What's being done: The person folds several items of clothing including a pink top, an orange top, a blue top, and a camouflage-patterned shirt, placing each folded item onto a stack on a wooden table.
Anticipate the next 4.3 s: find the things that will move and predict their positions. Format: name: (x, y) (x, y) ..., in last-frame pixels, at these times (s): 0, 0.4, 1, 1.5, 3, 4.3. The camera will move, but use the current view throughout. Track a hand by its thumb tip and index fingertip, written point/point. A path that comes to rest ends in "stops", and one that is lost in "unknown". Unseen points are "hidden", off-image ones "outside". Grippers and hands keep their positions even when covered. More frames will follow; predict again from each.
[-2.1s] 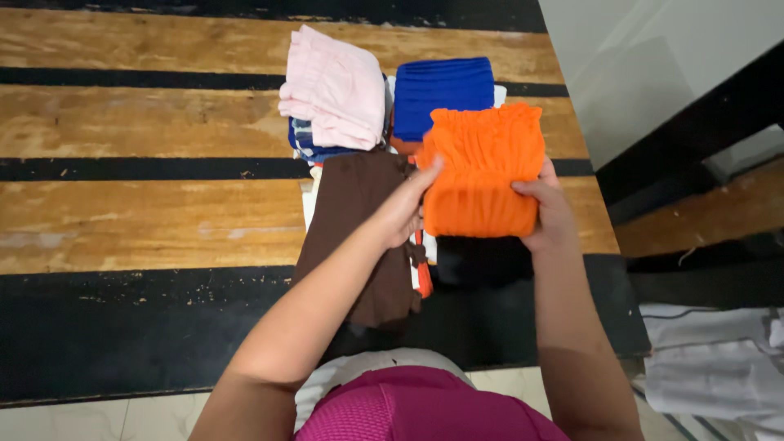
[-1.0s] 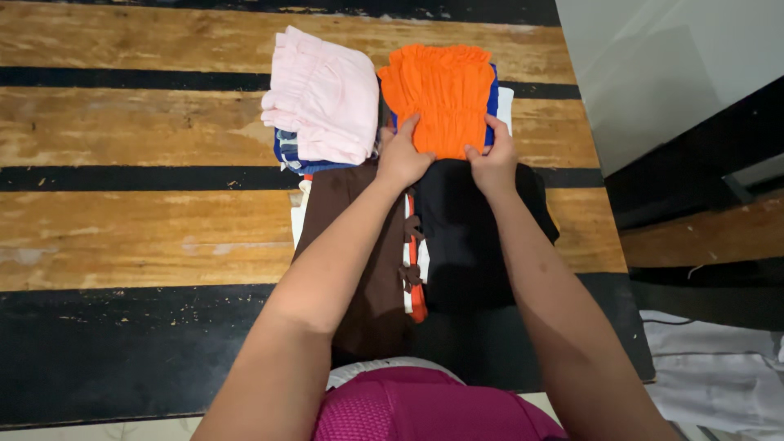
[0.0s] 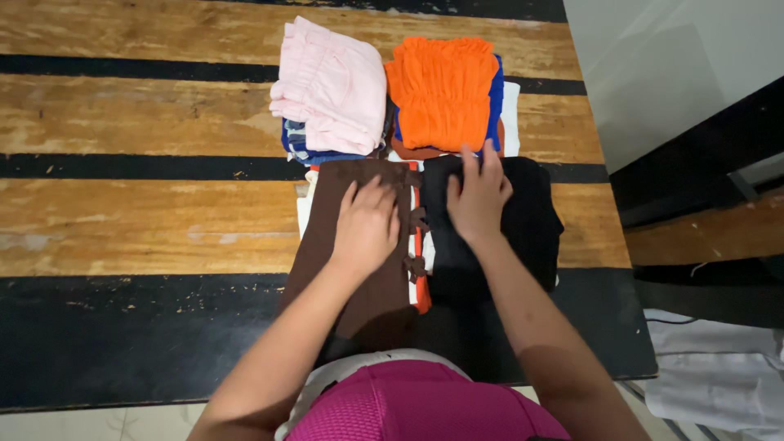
left hand: (394, 213)/(393, 190) (382, 229)/(374, 191) (326, 286)/(306, 242) (125, 359)/(92, 320) outside outside
right hand: (456, 178)/(472, 147) (441, 198)/(454, 167) (437, 214)/(452, 186) (228, 307)/(221, 280) outside outside

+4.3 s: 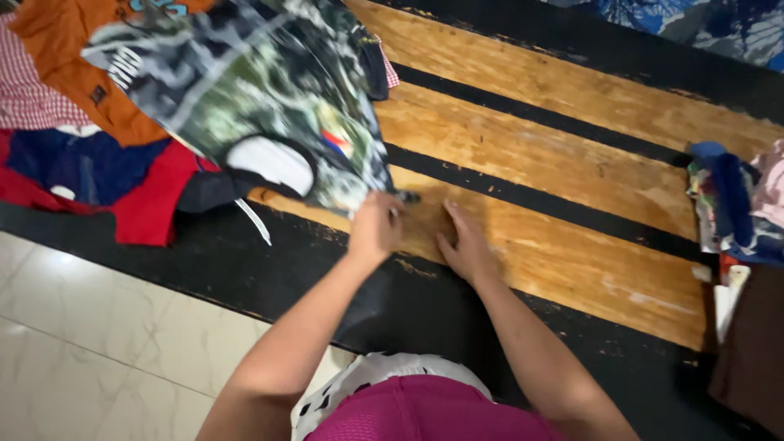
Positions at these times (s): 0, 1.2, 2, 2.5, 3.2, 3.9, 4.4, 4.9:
camouflage Call of Duty shirt: (263, 100) (557, 317) (595, 165) (537, 176) (530, 210) (538, 216) (545, 239) (534, 230)
left hand: (391, 214)/(396, 206) (481, 288)/(461, 285) (483, 112)/(462, 79) (421, 235)/(410, 228) (409, 297)/(387, 299) (452, 291)/(449, 271) (490, 383)/(489, 379) (504, 284)/(492, 243)
right hand: (440, 236)/(446, 204) (558, 367)/(551, 365) (735, 139)/(749, 123) (610, 261)/(612, 243) (632, 307)/(630, 299) (691, 328)/(689, 323) (697, 367)/(679, 355) (596, 288)/(610, 261)

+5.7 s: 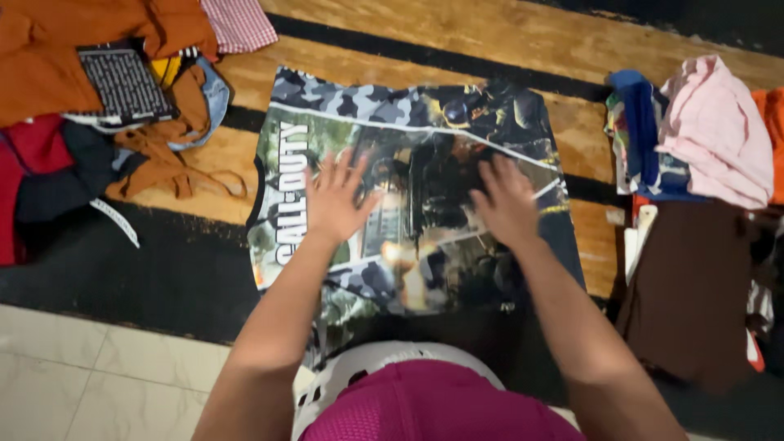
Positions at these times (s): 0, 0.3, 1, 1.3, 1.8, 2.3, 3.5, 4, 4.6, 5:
left hand: (379, 197)/(365, 158) (355, 124)/(336, 107) (361, 110)/(338, 78) (423, 206)/(421, 173) (315, 226)/(290, 195) (404, 278)/(394, 236) (303, 308)/(301, 286) (298, 336)/(276, 309) (271, 292)/(295, 274) (303, 265)/(277, 265)
right hand: (473, 195)/(484, 164) (518, 140)/(533, 125) (507, 126)/(529, 102) (430, 202)/(433, 174) (534, 227)/(548, 205) (477, 263)/(489, 229) (345, 323)/(335, 313) (333, 344)/(331, 335) (365, 296)/(356, 269) (461, 314)/(465, 286)

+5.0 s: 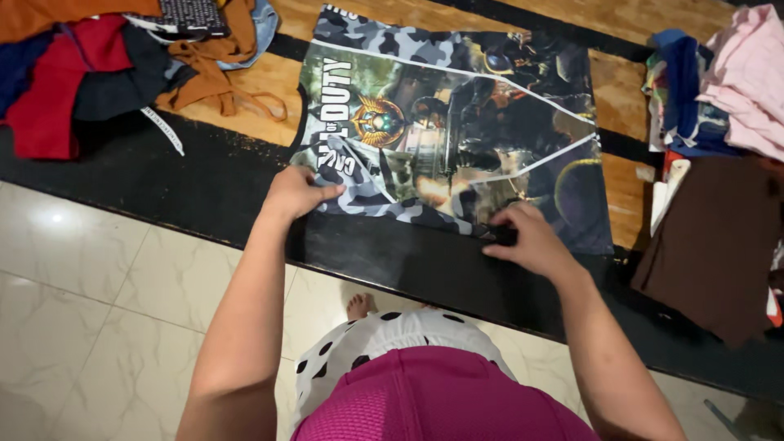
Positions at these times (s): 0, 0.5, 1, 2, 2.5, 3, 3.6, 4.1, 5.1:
camouflage Call of Duty shirt: (451, 130) (449, 124) (437, 148) (438, 143) (439, 140) (439, 140) (440, 140) (442, 143) (432, 161)
left hand: (339, 191)/(312, 190) (315, 158)/(314, 156) (293, 183)/(296, 179) (310, 189)/(298, 142) (374, 182)/(373, 164) (398, 196)/(375, 149) (359, 139)/(354, 111) (383, 155)/(375, 140) (376, 185)/(358, 153)
right hand: (491, 250)/(498, 225) (567, 239)/(567, 224) (592, 230)/(573, 221) (538, 201)/(559, 173) (458, 200)/(478, 169) (502, 193)/(526, 158) (485, 191)/(499, 159) (479, 192)/(493, 161) (525, 206)/(547, 180)

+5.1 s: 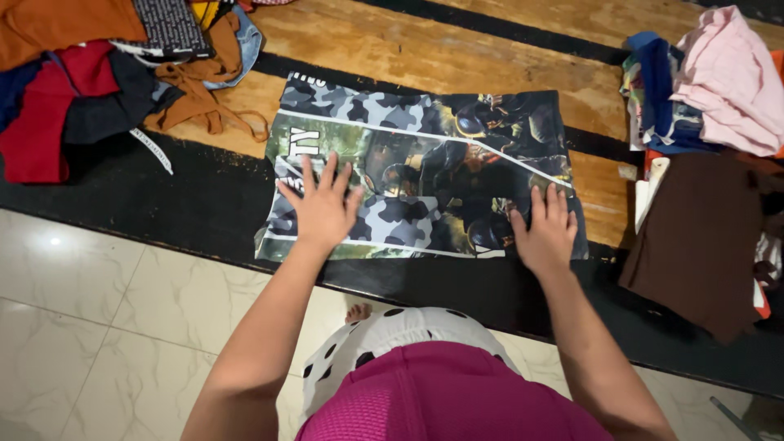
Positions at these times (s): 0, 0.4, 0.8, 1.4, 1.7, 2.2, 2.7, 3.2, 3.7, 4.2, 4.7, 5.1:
camouflage Call of Duty shirt: (420, 172) (422, 173) (417, 176) (427, 164) (427, 164) (429, 166) (417, 141) (417, 167) (426, 175) (426, 175) (431, 172) (437, 164)
left hand: (365, 196)/(346, 164) (331, 166)/(330, 155) (334, 222)/(326, 206) (373, 205)/(359, 161) (375, 157)/(347, 144) (321, 61)/(293, 50) (289, 31)/(289, 29) (283, 141)/(279, 137) (351, 149)/(352, 123) (389, 160)/(377, 140) (385, 155)/(380, 150) (383, 151)/(377, 144)
right hand: (513, 214)/(535, 188) (509, 222)/(535, 198) (507, 226)/(532, 203) (446, 202)/(463, 169) (510, 179)/(528, 155) (528, 106)/(534, 76) (548, 97)/(550, 90) (547, 176)/(545, 168) (519, 184)/(526, 160) (550, 168)/(572, 156) (579, 148)/(591, 145) (606, 124)/(607, 125)

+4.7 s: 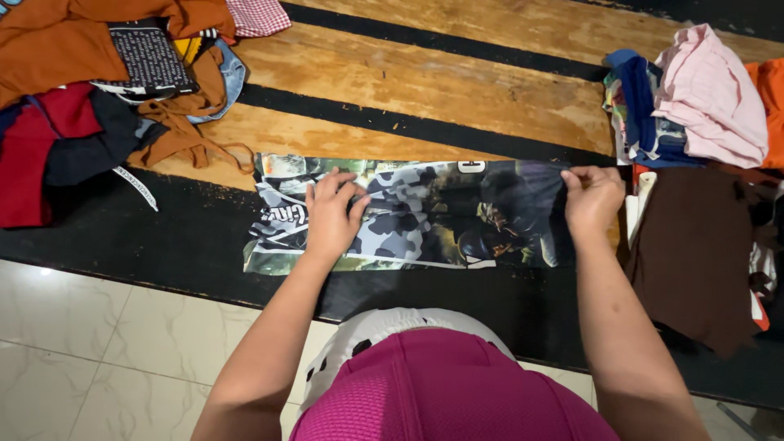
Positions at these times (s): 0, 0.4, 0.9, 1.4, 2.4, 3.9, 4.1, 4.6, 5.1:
camouflage Call of Duty shirt: (414, 214) (419, 208) (414, 208) (396, 215) (397, 204) stops
left hand: (367, 200)/(361, 195) (365, 196)/(357, 189) (385, 226)/(366, 192) (361, 233)/(347, 194) (350, 216)/(349, 203) (391, 189)/(386, 169) (338, 197)/(333, 175) (327, 204)/(311, 176) (344, 213)/(337, 211)
right hand: (564, 175)/(576, 172) (587, 151)/(589, 151) (552, 183)/(570, 179) (539, 180)/(540, 160) (445, 197)/(455, 168) (440, 206)/(452, 170) (440, 205)/(452, 170) (441, 207)/(452, 171) (524, 198)/(533, 182)

